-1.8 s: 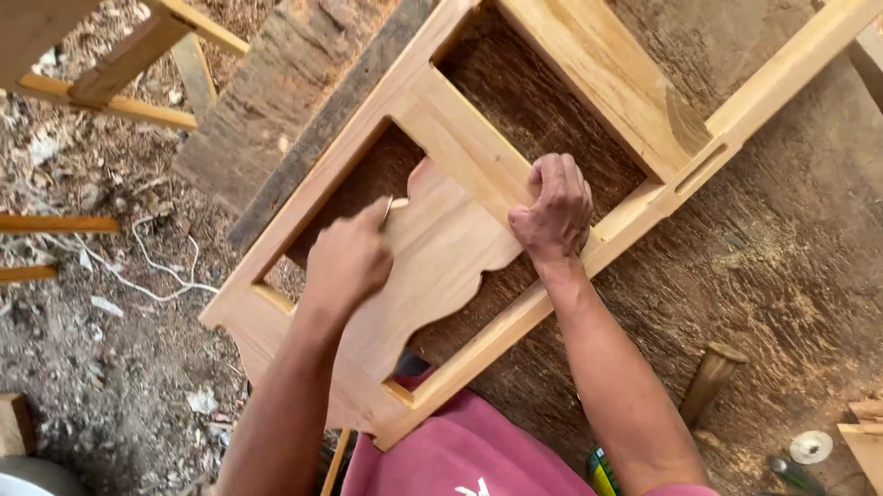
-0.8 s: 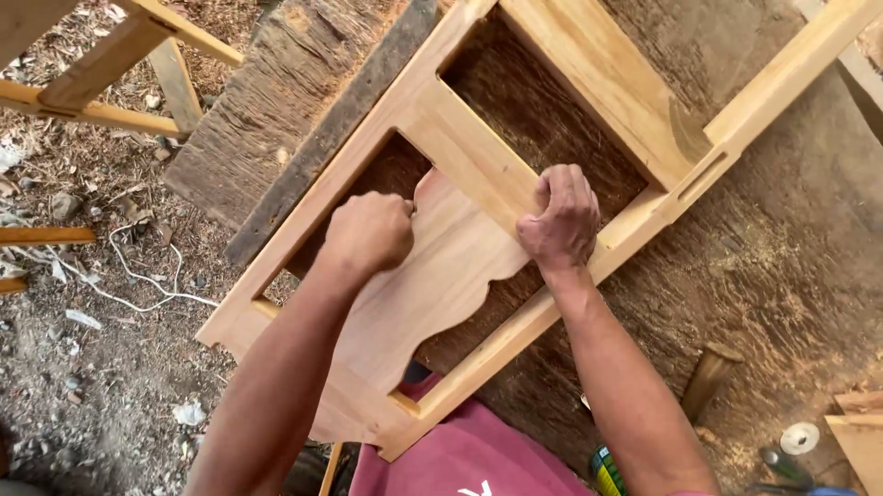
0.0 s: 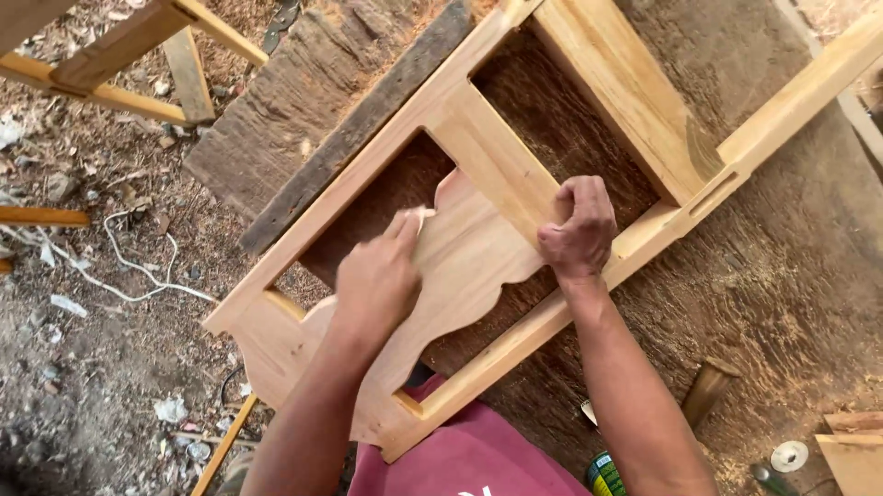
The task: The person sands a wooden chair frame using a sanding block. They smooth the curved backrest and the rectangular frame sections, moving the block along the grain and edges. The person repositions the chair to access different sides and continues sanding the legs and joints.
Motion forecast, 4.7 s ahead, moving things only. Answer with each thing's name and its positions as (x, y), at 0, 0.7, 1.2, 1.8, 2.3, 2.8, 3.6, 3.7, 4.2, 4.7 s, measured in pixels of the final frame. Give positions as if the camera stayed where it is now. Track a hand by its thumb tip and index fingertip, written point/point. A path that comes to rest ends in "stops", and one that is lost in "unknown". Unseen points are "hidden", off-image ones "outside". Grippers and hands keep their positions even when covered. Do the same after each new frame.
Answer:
wooden chair back frame with curved splat: (501, 176) (490, 198) (490, 179) (499, 179) (503, 180) (502, 180) (499, 180) (499, 179) (502, 174) (501, 172)
thin dark sanding block: (418, 220) (236, 318) (412, 223) (425, 205) (433, 209) (420, 216) (433, 198) (415, 188) (424, 212) (434, 204)
left hand: (396, 267)/(413, 227) (248, 323)/(243, 284) (425, 241)/(410, 209) (439, 216)/(419, 194) (443, 230)/(426, 204) (437, 232)/(419, 205) (440, 198)/(429, 192) (427, 207)/(420, 197) (429, 213)/(418, 200) (442, 226)/(436, 207)
right hand: (563, 221)/(566, 202) (426, 260)/(378, 219) (529, 220)/(535, 162) stops

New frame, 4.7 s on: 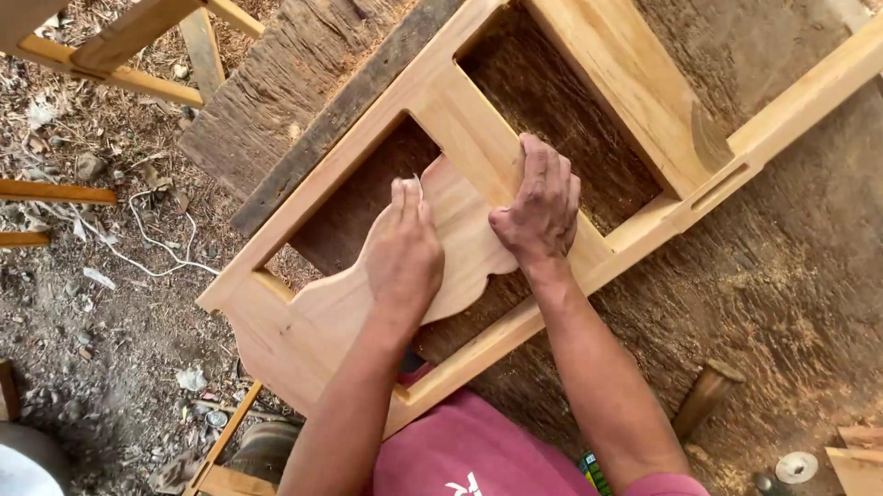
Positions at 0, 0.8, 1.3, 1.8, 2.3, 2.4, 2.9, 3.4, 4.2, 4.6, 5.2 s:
wooden chair back frame with curved splat: (483, 158) (491, 197) (525, 227) (629, 459) outside outside outside outside outside outside outside
thin dark sanding block: (414, 192) (455, 313) (519, 352) (525, 373) (523, 398) (533, 406) (522, 406) (515, 385) (534, 423) (532, 366) (517, 340)
left hand: (422, 214)/(418, 194) (371, 262)/(355, 251) (250, 317)/(239, 292) outside/(235, 490) outside/(429, 470) outside/(431, 469) outside/(430, 443) outside/(424, 443) outside/(440, 460) outside/(418, 399) (541, 419)/(390, 396)
right hand: (512, 212)/(523, 143) (493, 400)/(452, 286) (522, 396)/(504, 329) (522, 410)/(506, 395) (526, 400)/(521, 370) (529, 416)/(538, 412) (532, 427)/(536, 427) (516, 410)/(503, 408) (554, 447)/(531, 440) (590, 369)/(530, 410) (557, 356)/(498, 353)

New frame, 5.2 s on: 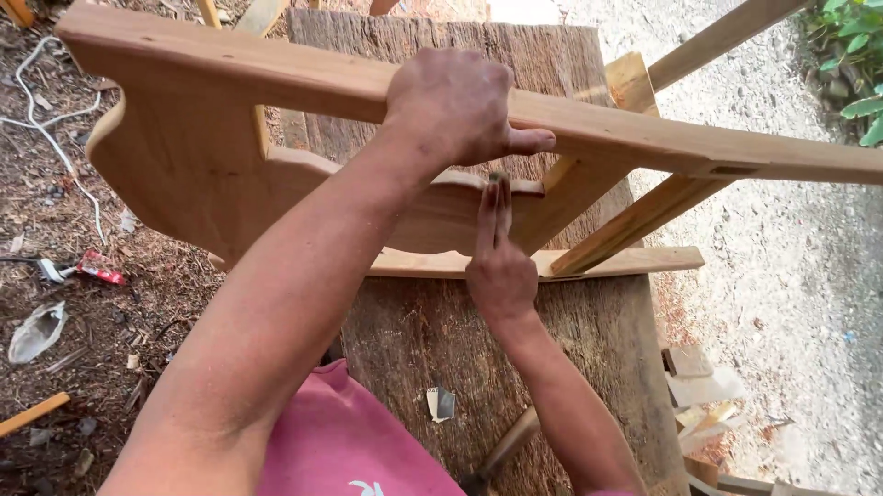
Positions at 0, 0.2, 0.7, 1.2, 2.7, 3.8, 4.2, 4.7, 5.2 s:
wooden chair back frame with curved splat: (552, 207) (554, 213) (558, 215) (564, 216) (568, 218) (570, 216) (566, 213) stops
left hand: (556, 149)/(464, 125) (556, 150)/(474, 115) (555, 153)/(469, 123) (558, 145)/(470, 112) (562, 156)/(469, 123) (563, 164)/(482, 122) (563, 155)/(474, 120) (557, 144)/(465, 114) (559, 147)/(465, 117)
right hand: (499, 243)/(492, 188) (503, 224)/(496, 175) (502, 238)/(494, 188) (501, 233)/(494, 186) (515, 234)/(492, 166) (521, 262)/(498, 185) (510, 243)/(497, 211) (503, 221)/(494, 182) (497, 231)/(492, 198)

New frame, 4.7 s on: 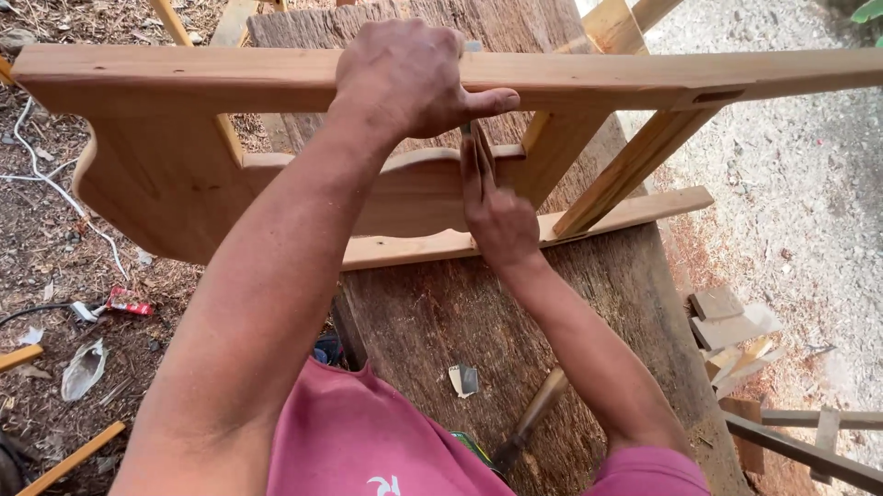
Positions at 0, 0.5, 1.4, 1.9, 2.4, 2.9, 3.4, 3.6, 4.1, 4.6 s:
wooden chair back frame with curved splat: (542, 165) (544, 166) (543, 170) (551, 169) (544, 174) (557, 166) (560, 171) (561, 169) (563, 174) (565, 175)
thin dark sanding block: (476, 152) (478, 169) (481, 169) (481, 164) (505, 171) (512, 162) (509, 159) (526, 172) (528, 176) (507, 156)
left hand: (523, 99)/(427, 87) (527, 102)/(428, 90) (526, 99)/(427, 91) (529, 129)/(452, 94) (528, 130)/(437, 113) (529, 128)/(435, 107) (527, 124)/(438, 100) (529, 128)/(439, 103) (526, 134)/(437, 106) (528, 128)/(440, 93)
right hand: (491, 189)/(473, 151) (487, 200)/(474, 167) (492, 223)/(479, 169) (485, 199)/(486, 154) (501, 233)/(500, 175) (524, 200)/(503, 145) (529, 197)/(494, 142) (559, 206)/(505, 173) (552, 198)/(509, 170) (519, 179)/(512, 171)

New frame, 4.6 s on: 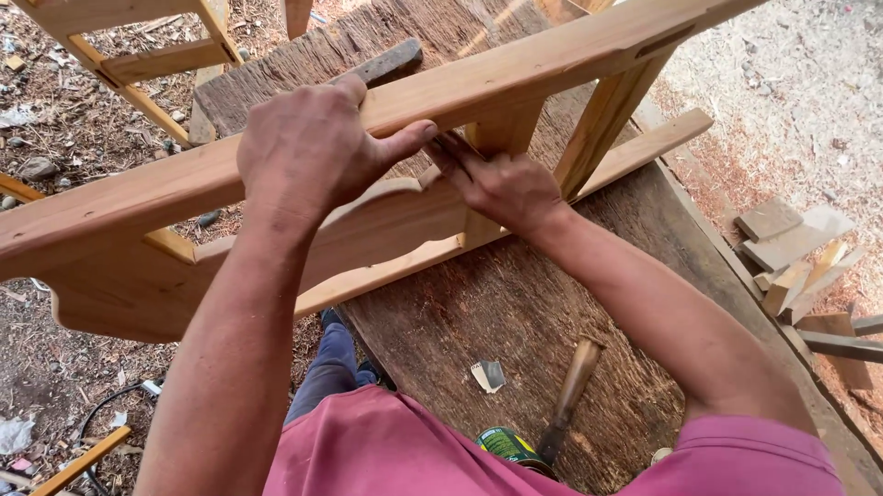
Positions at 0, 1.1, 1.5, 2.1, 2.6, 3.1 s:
thin dark sanding block: (451, 150) (478, 174) (463, 166) (472, 170) (474, 171) (479, 180)
left hand: (438, 125)/(348, 117) (433, 116)/(341, 121) (436, 136)/(346, 133) (448, 156)/(358, 152) (448, 158)/(360, 144) (452, 157)/(358, 158)
right hand: (471, 170)/(461, 164) (514, 194)/(464, 175) (490, 208)/(453, 154) (482, 209)/(456, 166) (495, 203)/(460, 168) (482, 201)/(464, 191)

